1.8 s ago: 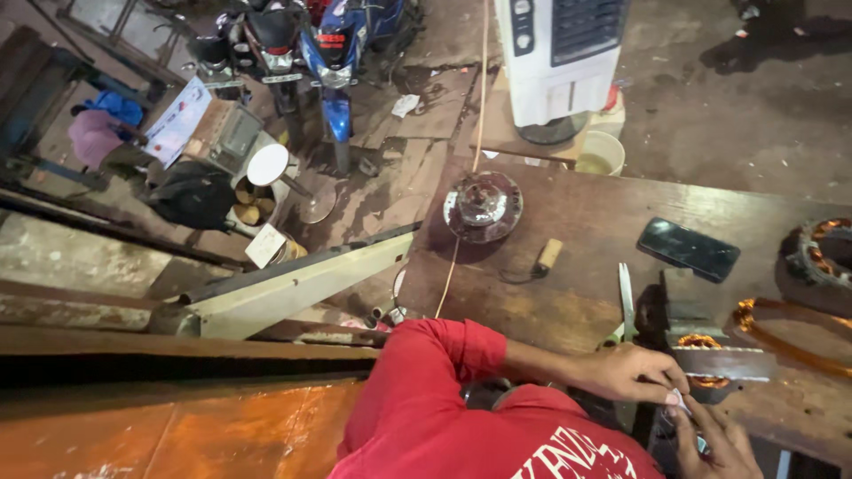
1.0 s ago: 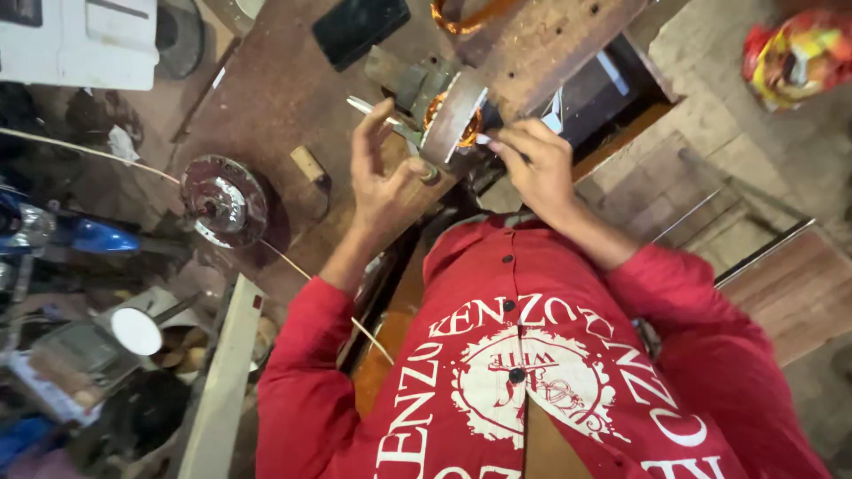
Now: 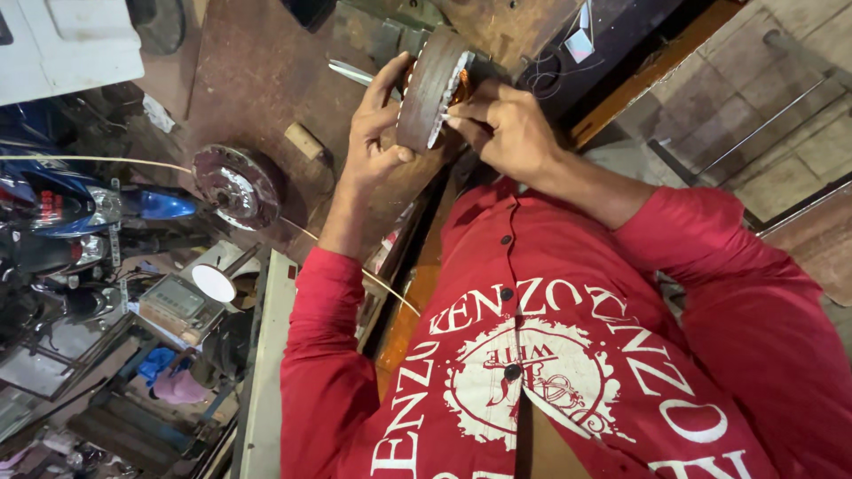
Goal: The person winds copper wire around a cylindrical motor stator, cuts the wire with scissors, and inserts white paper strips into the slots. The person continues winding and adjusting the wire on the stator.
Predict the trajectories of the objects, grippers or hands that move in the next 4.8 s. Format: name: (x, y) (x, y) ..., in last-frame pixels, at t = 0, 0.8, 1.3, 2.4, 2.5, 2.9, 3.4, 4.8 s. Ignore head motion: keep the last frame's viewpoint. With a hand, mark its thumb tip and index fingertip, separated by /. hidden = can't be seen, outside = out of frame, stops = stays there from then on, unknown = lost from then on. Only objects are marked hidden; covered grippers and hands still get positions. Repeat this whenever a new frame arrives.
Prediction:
small white paper strip: (446, 118) (441, 119) (435, 107) (432, 93) (432, 92) hidden hidden hidden
left hand: (411, 157)/(425, 108) (406, 158)/(403, 96) (402, 157)/(400, 91) (401, 73)/(393, 66) (402, 69)/(399, 60) (411, 89)/(406, 82) (416, 70)/(396, 87) (467, 145)/(478, 130)
right hand: (455, 124)/(452, 109) (450, 122)/(452, 110) (465, 143)/(445, 110) (462, 134)/(449, 96) (461, 134)/(449, 96) (461, 119)/(462, 99) (458, 96)/(480, 31) (490, 158)/(493, 154)

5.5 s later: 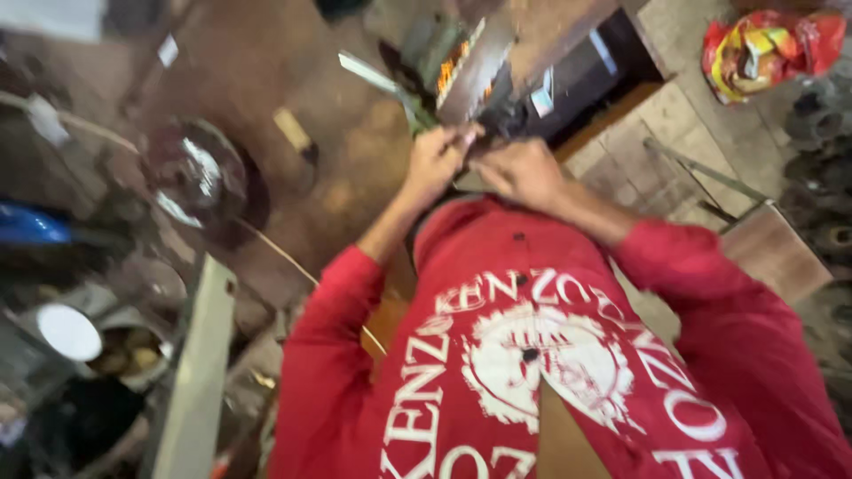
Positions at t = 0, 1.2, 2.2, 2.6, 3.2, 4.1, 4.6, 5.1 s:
cylindrical motor stator: (475, 69) (475, 69) (476, 84) (475, 92) (471, 88) (479, 89) (471, 103) (490, 97)
wooden drawer: (588, 82) (588, 82) (588, 82) (607, 101) (565, 85) hidden hidden hidden
metal vise handle: hidden hidden (631, 135) (691, 170) (691, 170) (537, 174) (610, 126) (565, 129)
left hand: (466, 127)/(470, 120) (469, 152)/(472, 137) (446, 95)/(452, 104) (445, 88)/(443, 110) (441, 89)/(432, 113) (450, 78)/(438, 108) (459, 41)/(457, 81) (481, 39)/(466, 92)
right hand: (488, 144)/(499, 144) (491, 132)/(486, 123) (472, 147)/(479, 138) (613, 91)/(619, 95) (571, 43)/(549, 61) (471, 187)/(464, 172) (480, 144)/(500, 101) (482, 144)/(482, 136)

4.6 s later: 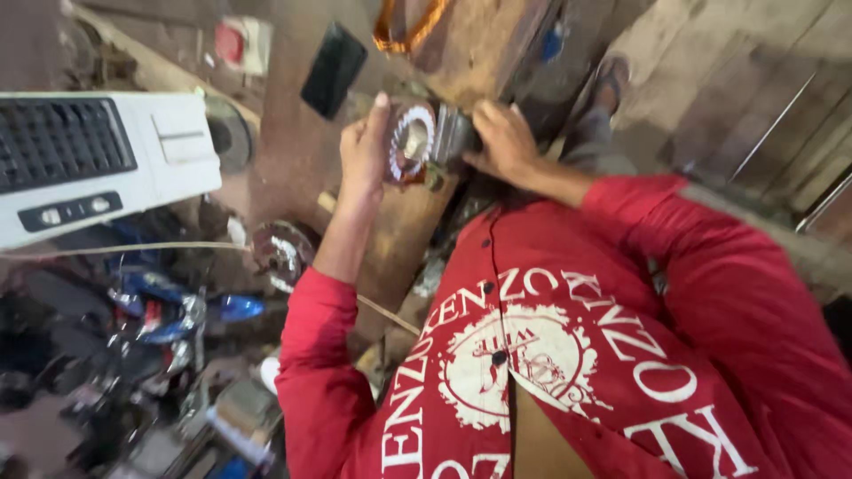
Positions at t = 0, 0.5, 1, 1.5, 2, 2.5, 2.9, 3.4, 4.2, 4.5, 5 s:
cylindrical motor stator: (410, 141) (417, 133) (414, 133) (428, 127) (434, 134) (430, 131) (432, 130) (423, 141) (429, 132) (430, 128) (432, 137)
metal vise handle: (477, 140) (492, 134) (487, 123) (493, 124) (492, 150) (493, 143) (497, 136) (489, 175) hidden hidden hidden
left hand: (381, 98)/(400, 125) (392, 91)/(407, 132) (388, 89)/(405, 125) (403, 103)/(414, 144) (410, 104)/(417, 146) (399, 92)/(417, 132) (403, 94)/(421, 133) (400, 113)/(401, 126) (438, 172)/(417, 144) (443, 168)/(419, 141) (416, 160)/(421, 147)
right hand: (466, 158)/(467, 114) (474, 154)/(475, 146) (487, 146)/(483, 104) (480, 151)/(484, 116) (501, 185)/(494, 167) (488, 163)/(494, 131) (487, 156)/(500, 124) (492, 132)/(508, 113) (460, 178)/(454, 167) (471, 178)/(465, 173) outside

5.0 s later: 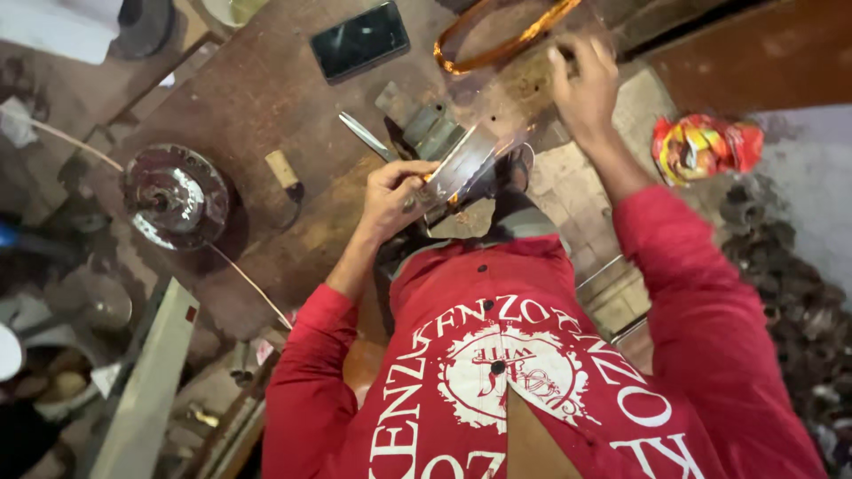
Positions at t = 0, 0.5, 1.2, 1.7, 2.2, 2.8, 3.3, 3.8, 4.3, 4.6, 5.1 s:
copper wire coil: (506, 40) (527, 64) (553, 94) (592, 135) (592, 186) (637, 257) (564, 248) (513, 214) (488, 232) (487, 176) (525, 171)
left hand: (421, 177)/(429, 167) (380, 215)/(387, 202) (543, 66)/(528, 66) (668, 151)/(669, 136) (661, 217)/(648, 196) (589, 232)/(589, 244) (534, 230)/(537, 250) (518, 247)/(516, 249) (449, 237)/(448, 237) (385, 166)/(381, 160) (402, 140)/(415, 137)

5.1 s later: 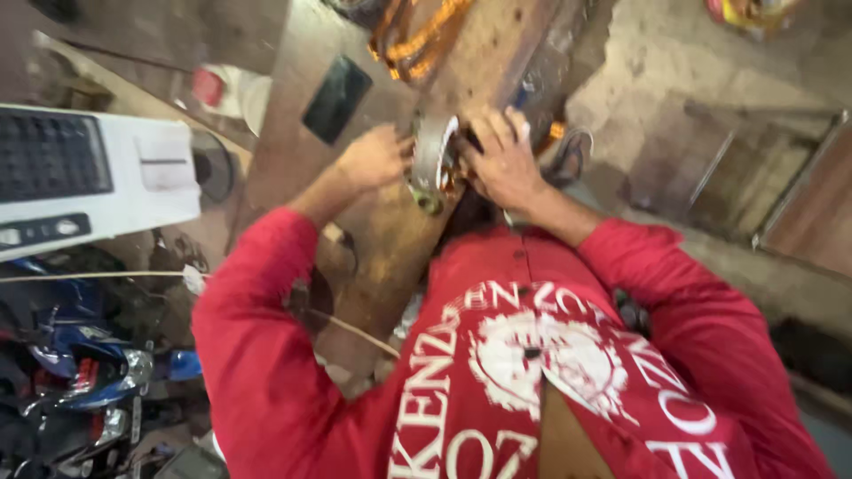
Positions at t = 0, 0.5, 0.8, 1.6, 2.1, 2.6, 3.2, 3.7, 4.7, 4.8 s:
copper wire coil: (506, 140) (503, 149) (498, 148) (525, 153) (510, 157) (515, 161) (519, 168) (505, 164) (526, 151) (528, 150)
left hand: (403, 171)/(412, 162) (414, 167)/(408, 147) (416, 169)/(419, 154) (401, 160)/(410, 138) (403, 160)/(411, 139) (406, 152)/(418, 131) (413, 160)/(422, 138) (411, 165)/(421, 148) (412, 160)/(407, 151) (417, 161)/(413, 151)
right hand: (475, 177)/(466, 148) (468, 179)/(472, 167) (460, 175)/(462, 166) (468, 175)/(469, 145) (467, 162)/(484, 164) (467, 157)/(469, 150) (467, 162)/(474, 152) (482, 202)/(476, 173) (472, 201)/(458, 170) (486, 206)/(468, 174)

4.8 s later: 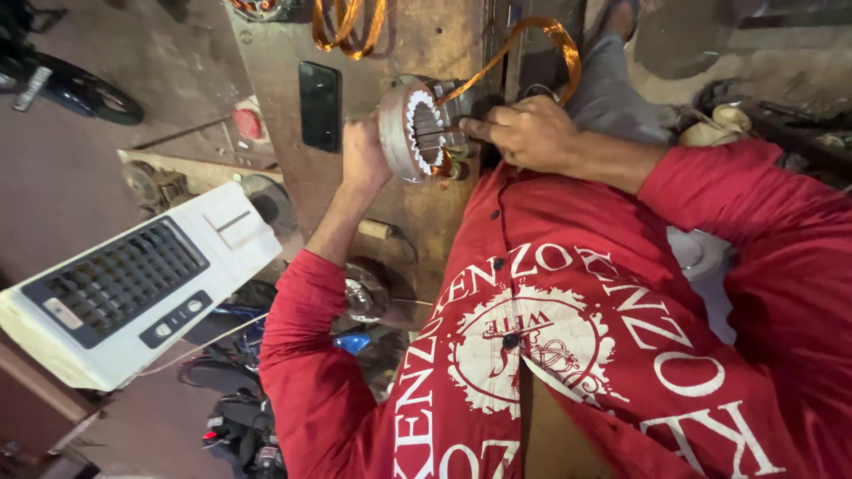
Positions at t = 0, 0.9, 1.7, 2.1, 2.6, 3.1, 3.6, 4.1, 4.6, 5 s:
copper wire coil: (519, 64) (505, 51) (506, 74) (506, 74) (506, 74) (506, 74) (506, 74) (506, 74) (506, 74) hidden
green-handled scissors: hidden hidden (414, 148) (400, 174) (412, 181) (412, 181) (412, 181) (412, 181) (412, 181) (396, 159)
white insulation paper sheet: hidden hidden hidden hidden hidden hidden hidden hidden (512, 236) (512, 277)
left hand: (408, 132)/(398, 124) (405, 125)/(401, 132) (436, 194)/(445, 191) (471, 194)/(474, 191) (568, 184)/(566, 189) (630, 160)/(621, 164) (559, 198)/(565, 195) (478, 228)/(482, 235) (520, 206)/(525, 208) (538, 243)/(550, 242)
right hand: (504, 144)/(465, 121) (497, 121)/(473, 112) (459, 161)/(429, 135) (458, 188)/(419, 187) (640, 25)/(622, 24) outside outside (714, 34)/(712, 8) (481, 183)/(468, 179) (434, 172)/(404, 149)

